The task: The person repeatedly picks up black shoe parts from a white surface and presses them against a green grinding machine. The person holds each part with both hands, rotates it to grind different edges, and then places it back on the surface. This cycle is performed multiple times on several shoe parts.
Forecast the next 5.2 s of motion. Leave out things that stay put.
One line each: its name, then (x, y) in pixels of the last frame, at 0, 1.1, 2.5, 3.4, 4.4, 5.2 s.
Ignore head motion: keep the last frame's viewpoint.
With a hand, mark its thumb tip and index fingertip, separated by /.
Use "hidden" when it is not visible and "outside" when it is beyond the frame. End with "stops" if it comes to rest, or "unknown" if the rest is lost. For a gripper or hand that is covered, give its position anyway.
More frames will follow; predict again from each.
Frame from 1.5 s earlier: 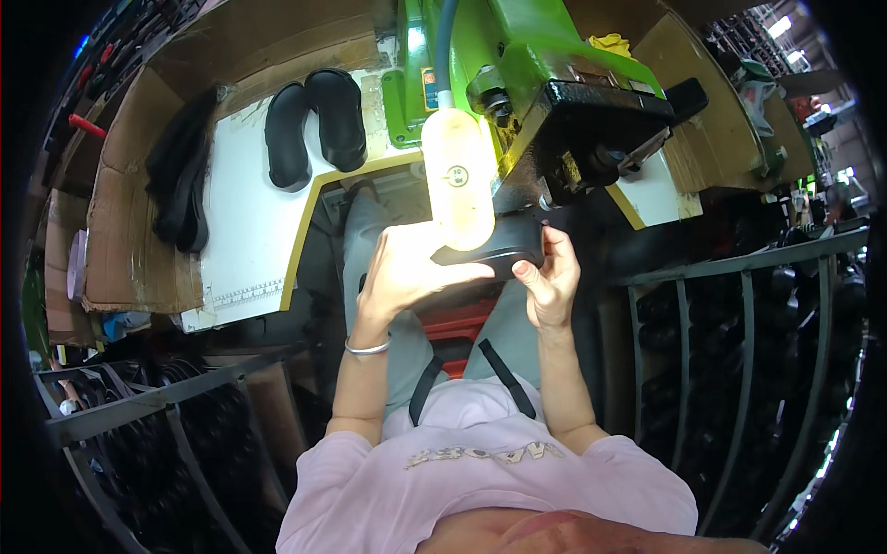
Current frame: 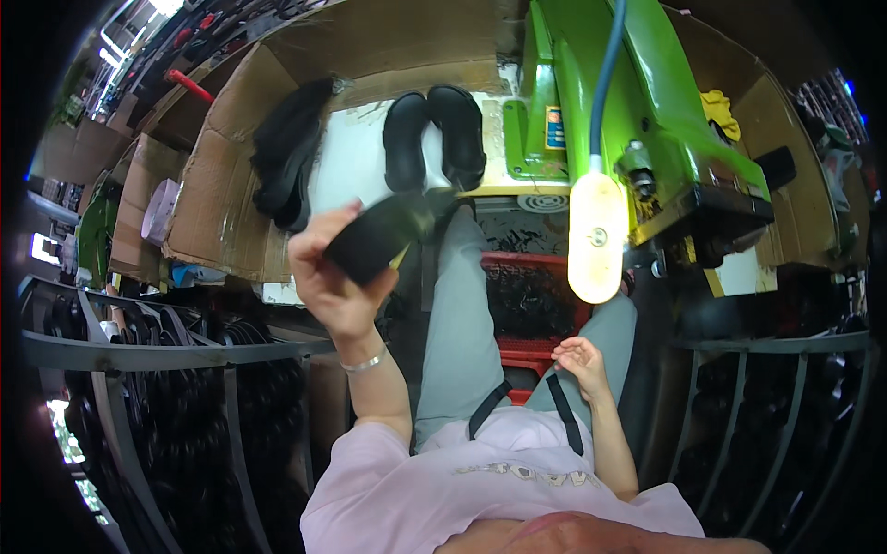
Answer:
black shoe sole: (388, 233) (466, 339) (577, 338) (618, 314) (637, 301) (578, 298)
left hand: (398, 269)/(337, 234) (452, 372)/(415, 350) (596, 336)/(595, 308) (588, 319)/(573, 285) (577, 311)/(570, 288) (512, 304)/(496, 274)
right hand: (560, 358)/(563, 344) (575, 358)/(590, 286) (545, 404)/(541, 376) (673, 326)/(687, 309) (700, 298)/(725, 268) (644, 294)/(668, 266)

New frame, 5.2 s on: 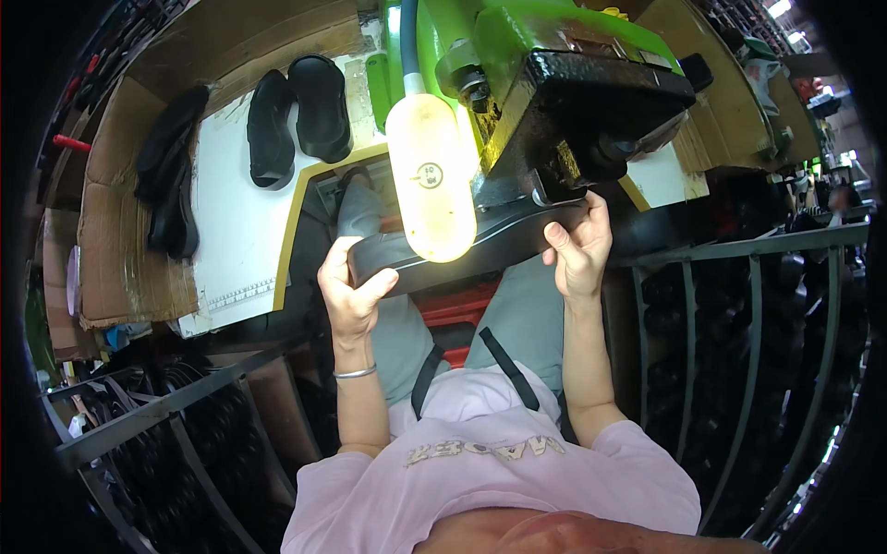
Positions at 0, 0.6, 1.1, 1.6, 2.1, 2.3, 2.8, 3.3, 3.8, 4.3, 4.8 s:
black shoe sole: (474, 247) (434, 261) (499, 234) (433, 262) (424, 264) (452, 265) (485, 239) (452, 271) (504, 271) (533, 240) (477, 242)
left hand: (401, 271)/(378, 242) (363, 282)/(344, 260) (435, 262)/(400, 235) (363, 276)/(343, 254) (344, 280)/(333, 265) (410, 303)/(387, 271) (456, 251)/(422, 231) (446, 275)/(434, 258) (495, 263)/(481, 250) (482, 259)/(466, 234) (401, 276)/(382, 255)
right hand: (551, 226)/(575, 190) (514, 231)/(536, 195) (572, 210)/(586, 188) (517, 232)/(537, 202) (497, 236)/(517, 201) (505, 247)/(525, 214) (513, 229)/(531, 204) (456, 253)/(475, 226) (503, 342)/(493, 307) (603, 245)/(608, 225) (541, 245)/(559, 198)

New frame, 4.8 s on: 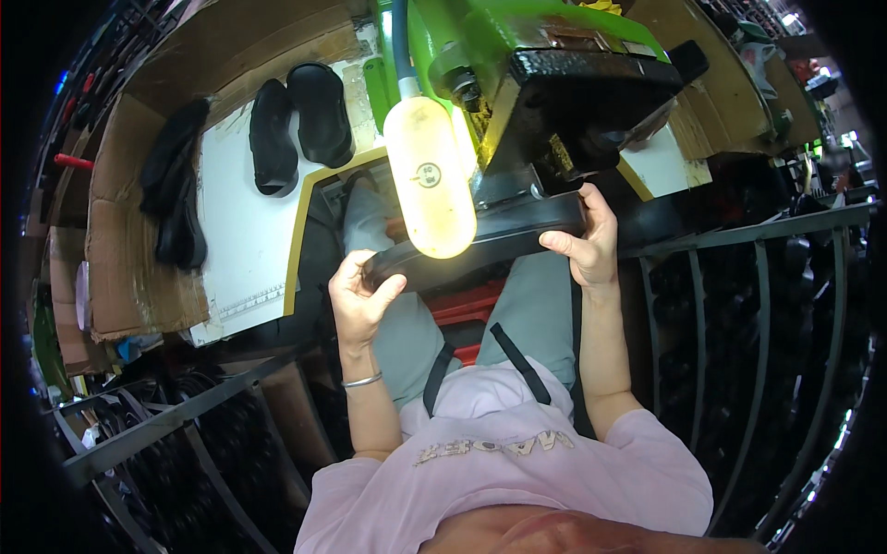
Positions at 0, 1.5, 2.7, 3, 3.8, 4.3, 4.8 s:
black shoe sole: (482, 238) (500, 226) (487, 243) (486, 245) (465, 266) (498, 238) (267, 228)
left hand: (409, 276)/(390, 256) (475, 243)/(444, 224) (463, 260)/(442, 236) (463, 258)/(443, 232) (483, 288)/(442, 255) (492, 255)/(464, 221) (208, 233)/(187, 233)
right hand: (546, 239)/(561, 192) (530, 235)/(553, 193) (516, 247)/(555, 211) (518, 249)/(557, 216) (475, 271)/(515, 229) (500, 256)/(534, 225) (349, 265)/(316, 265)

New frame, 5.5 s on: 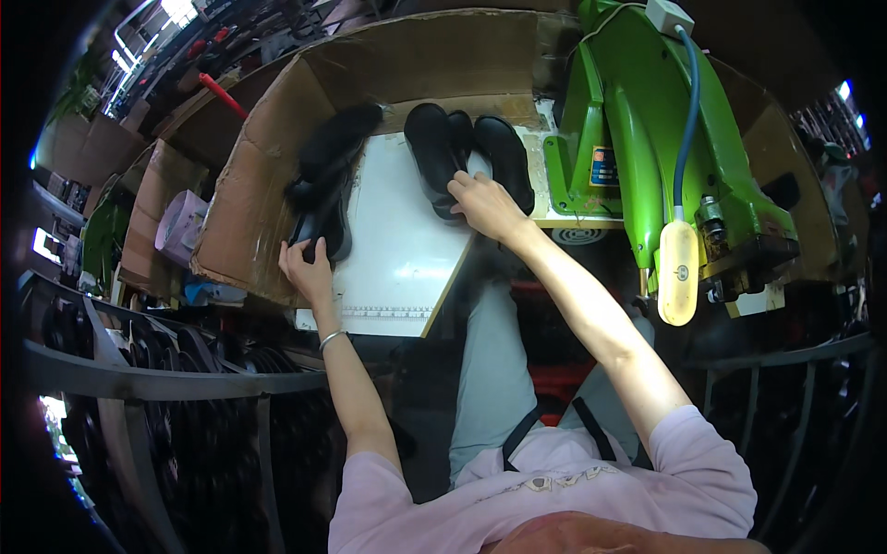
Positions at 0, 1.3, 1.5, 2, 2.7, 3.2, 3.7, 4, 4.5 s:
black shoe sole: (313, 222) (359, 278) (533, 363) (632, 349) (654, 325) (621, 327) (619, 335) (613, 333) (597, 339)
left hand: (320, 241)/(308, 242) (358, 330)/(330, 328) (528, 391)/(483, 371) (654, 332)/(650, 310) (616, 344)/(605, 311) (562, 341)/(545, 319) (567, 347)/(548, 319) (553, 334)/(537, 313) (581, 362)/(577, 338)
right hand: (458, 208)/(459, 195) (517, 332)/(518, 304) (599, 361)/(595, 296) (599, 397)/(601, 364) (702, 318)/(707, 298) (670, 322)/(682, 300) (678, 321)/(683, 303) (669, 319)/(677, 305) (620, 322)/(636, 305)

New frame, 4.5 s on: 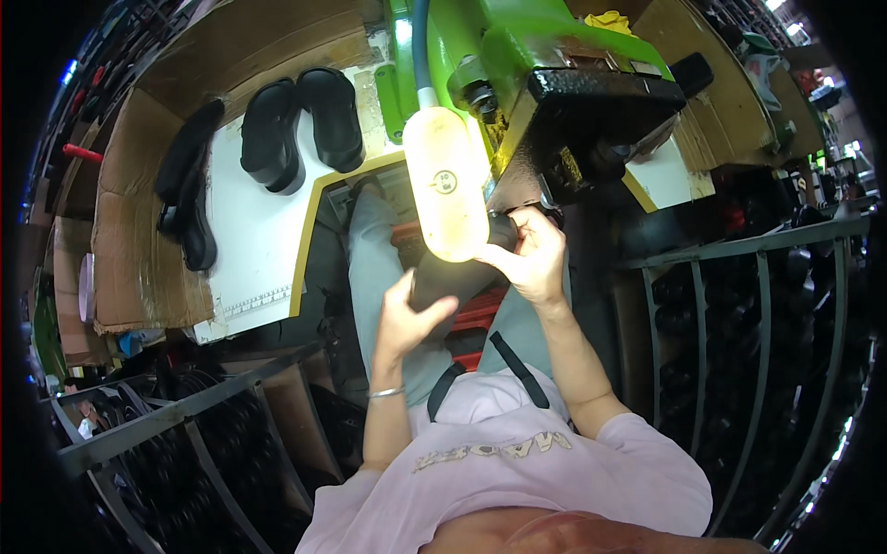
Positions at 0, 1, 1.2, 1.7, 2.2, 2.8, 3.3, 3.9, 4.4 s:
black shoe sole: (460, 274) (549, 233) (524, 242) (549, 224) (517, 238) (529, 229) (435, 270) (447, 290) (318, 106)
left hand: (454, 302)/(444, 275) (490, 250)/(475, 232) (467, 265)/(453, 235) (502, 254)/(478, 226) (454, 254)/(434, 250) (489, 250)/(453, 224) (395, 283)/(361, 272) (427, 324)/(409, 319) (221, 244)/(198, 238)
right hand: (476, 250)/(492, 226) (623, 190)/(619, 173) (606, 191)/(606, 170) (623, 210)/(634, 171) (583, 203)/(598, 162) (582, 221)/(594, 178) (474, 265)/(498, 226) (453, 317)/(482, 241) (371, 134)/(353, 126)

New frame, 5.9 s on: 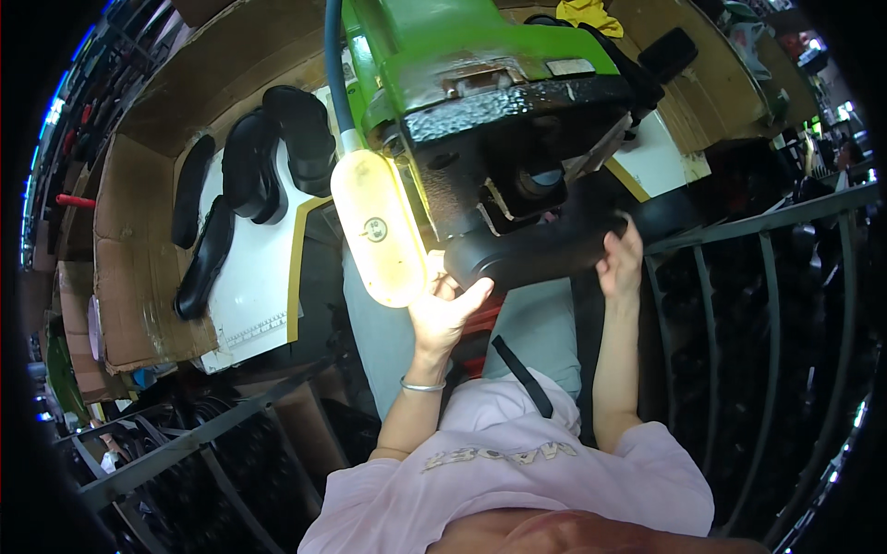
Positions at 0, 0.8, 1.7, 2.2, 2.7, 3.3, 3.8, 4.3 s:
black shoe sole: (534, 252) (468, 267) (428, 287) (442, 273) (432, 280) (447, 280) (504, 263) (530, 252)
left hand: (488, 281)/(469, 261) (396, 313)/(377, 288) (373, 314)/(350, 295) (486, 276)/(448, 264) (442, 270)/(425, 258) (467, 266)/(453, 248) (496, 254)/(485, 241) (473, 265)/(453, 246)
right hand: (606, 235)/(610, 210) (551, 220)/(563, 194) (512, 235)/(521, 198) (513, 245)/(524, 217) (478, 255)/(488, 230) (492, 252)/(500, 226) (488, 326)/(484, 289) (596, 252)/(604, 228)

